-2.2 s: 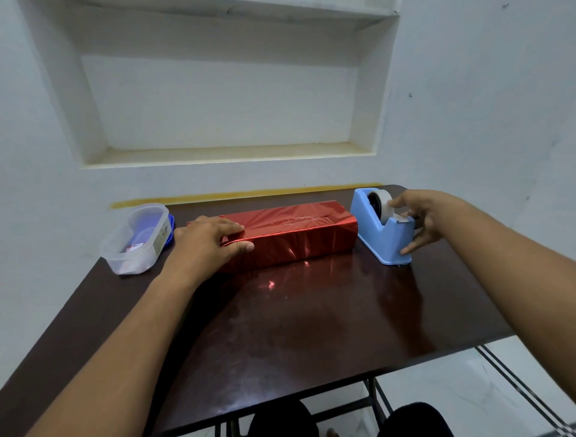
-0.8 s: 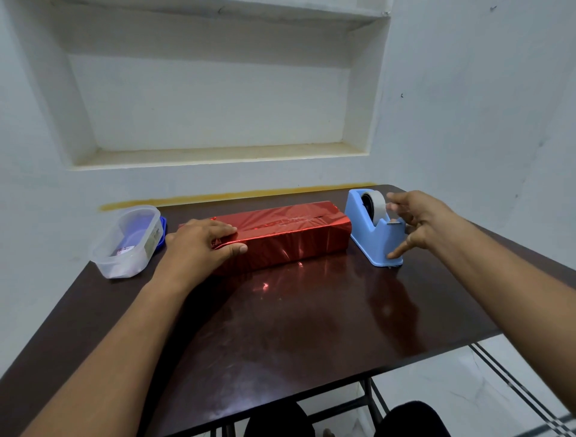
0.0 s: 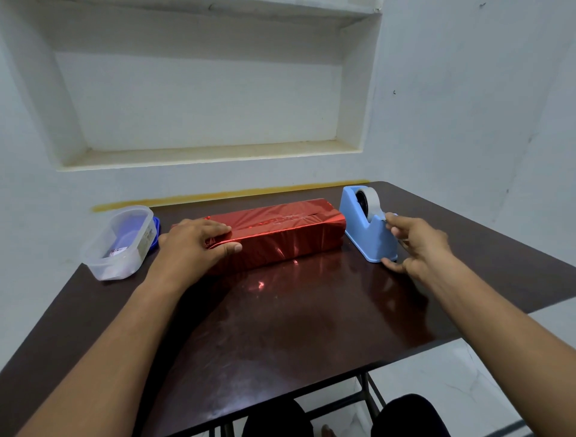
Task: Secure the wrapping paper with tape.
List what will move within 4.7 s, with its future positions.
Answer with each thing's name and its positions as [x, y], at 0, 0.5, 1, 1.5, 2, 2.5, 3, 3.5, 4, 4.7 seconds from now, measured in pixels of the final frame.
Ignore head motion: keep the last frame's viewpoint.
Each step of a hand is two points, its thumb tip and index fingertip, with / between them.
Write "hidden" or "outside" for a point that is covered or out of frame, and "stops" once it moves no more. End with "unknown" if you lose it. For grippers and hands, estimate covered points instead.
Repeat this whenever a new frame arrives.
strip of clear tape: hidden [394, 231] [376, 228] [353, 225] [274, 209] [238, 222] [233, 227] [242, 221] [240, 226] [247, 226]
left hand: [241, 244]/[230, 227] [240, 245]/[230, 226] [242, 244]/[230, 227] [243, 243]/[230, 227] [241, 245]/[229, 224] [240, 244]/[196, 193] [240, 245]/[203, 198] [240, 244]/[207, 203] [241, 244]/[216, 221] [241, 245]/[215, 225]
right hand: [380, 219]/[385, 219] [380, 226]/[388, 231] [387, 251]/[393, 252] [353, 224]/[358, 185] [270, 209]/[268, 210] [235, 225]/[240, 227] [232, 231]/[239, 229] [231, 233]/[243, 223] [229, 231]/[250, 220] [251, 227]/[260, 215]

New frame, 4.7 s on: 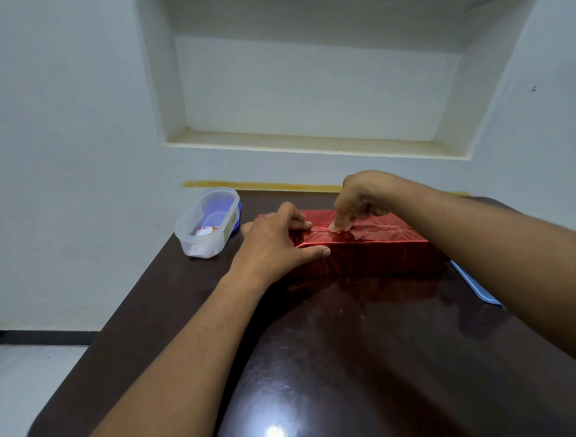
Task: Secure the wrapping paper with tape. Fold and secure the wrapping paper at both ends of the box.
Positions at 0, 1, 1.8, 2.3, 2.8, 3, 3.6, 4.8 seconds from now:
box wrapped in red foil paper: [353, 245] [350, 245] [337, 234] [333, 236] [332, 236] [341, 239] [339, 182] [340, 197]
left hand: [335, 251]/[306, 222] [333, 249]/[306, 222] [340, 247]/[319, 213] [341, 217]/[339, 212] [282, 207]/[301, 236] [277, 159]/[302, 190] [296, 120]/[307, 122] [349, 150]/[337, 132]
right hand: [341, 230]/[356, 219] [363, 218]/[355, 215] [356, 231]/[336, 216] [369, 230]/[342, 221] [366, 214]/[350, 229] [407, 161]/[382, 186] [400, 92]/[373, 140] [365, 139]/[353, 138]

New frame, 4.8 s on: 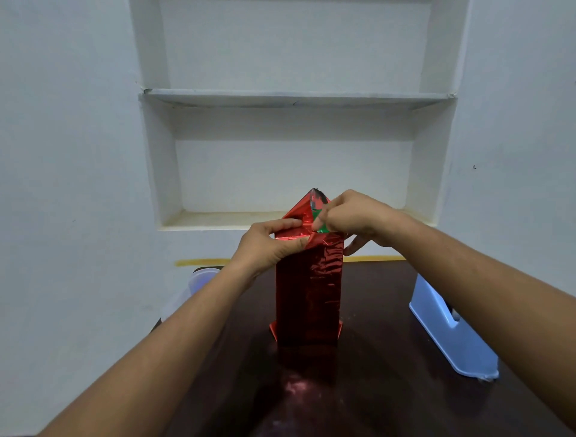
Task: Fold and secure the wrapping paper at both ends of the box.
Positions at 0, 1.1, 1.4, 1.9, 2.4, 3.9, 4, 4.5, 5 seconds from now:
box wrapped in red foil paper: [309, 279] [311, 282] [310, 282] [312, 283] [312, 284] [336, 291] stops
blue tape dispenser: [450, 329] [450, 329] [450, 329] [450, 329] [450, 329] [450, 329] [467, 330] [464, 328] [459, 325]
left hand: [311, 240]/[303, 223] [339, 224]/[341, 217] [332, 242]/[321, 218] [305, 222]/[311, 216] [319, 235]/[312, 219] [347, 247]/[338, 227] stops
right hand: [322, 231]/[316, 228] [317, 228]/[317, 238] [319, 229]/[319, 232] [314, 238]/[320, 235] [324, 237]/[313, 233] [470, 308]/[486, 319] [470, 312]/[482, 320] [478, 322]/[476, 316] [496, 342]/[504, 354]

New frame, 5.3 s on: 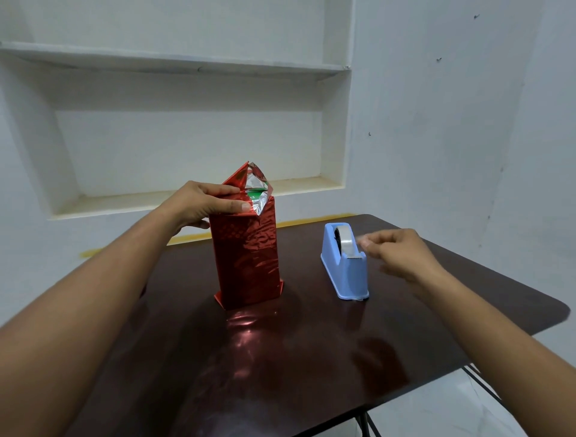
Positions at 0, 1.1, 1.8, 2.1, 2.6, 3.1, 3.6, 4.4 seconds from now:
strip of clear tape: [364, 243] [247, 178] [248, 192] hidden hidden hidden hidden hidden
left hand: [246, 208]/[244, 191] [248, 205]/[242, 188] [249, 204]/[244, 188] [249, 204]/[243, 188] [248, 205]/[244, 189] [245, 194]/[245, 189] [250, 166]/[255, 129] [276, 161]/[255, 142]
right hand: [363, 240]/[359, 244] [245, 180]/[253, 176] [244, 194]/[259, 185] [243, 193]/[259, 175] [249, 201]/[249, 193] [258, 181]/[254, 182] [266, 188]/[259, 179] [274, 171]/[259, 180]

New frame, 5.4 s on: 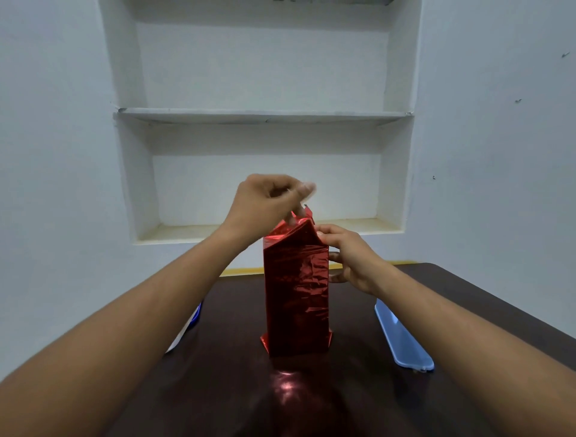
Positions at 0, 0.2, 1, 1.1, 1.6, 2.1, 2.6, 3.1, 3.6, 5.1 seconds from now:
box wrapped in red foil paper: [297, 290] [297, 290] [296, 291] [295, 291] [294, 293] [293, 293] [292, 294] [293, 296] [293, 295] [312, 299]
left hand: [309, 186]/[307, 194] [293, 207]/[300, 186] [295, 194]/[295, 188] [298, 197]/[295, 190] [303, 227]/[307, 226] [285, 229]/[289, 238] [296, 238]/[294, 233] [298, 246]/[294, 231] [296, 246]/[295, 237] [310, 261]/[307, 249]
right hand: [316, 236]/[305, 233] [317, 237]/[306, 232] [314, 241]/[304, 229] [312, 241]/[302, 230] [304, 237]/[296, 239] [301, 240]/[295, 235] [298, 241]/[288, 238] [304, 248]/[290, 235] [304, 248]/[288, 237] [423, 311]/[437, 321]

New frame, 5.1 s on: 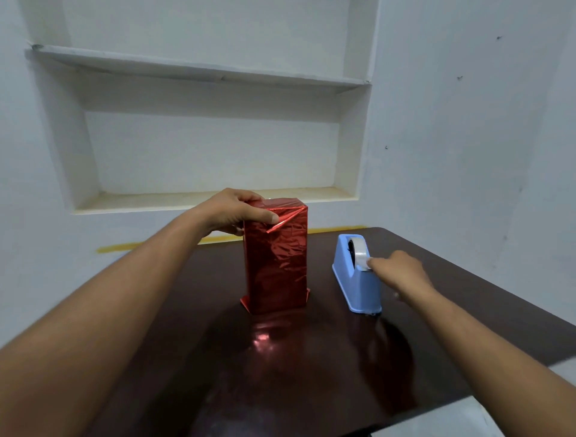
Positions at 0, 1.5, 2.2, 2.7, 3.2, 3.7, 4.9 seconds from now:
strip of clear tape: hidden hidden [350, 234] [272, 197] [268, 199] [272, 203] [278, 204]
right hand: [374, 264]/[386, 272] [362, 280]/[372, 281] [347, 228]/[343, 226] [275, 192]/[273, 189] [271, 194]/[273, 194] [263, 201]/[273, 195] [258, 201]/[284, 192]

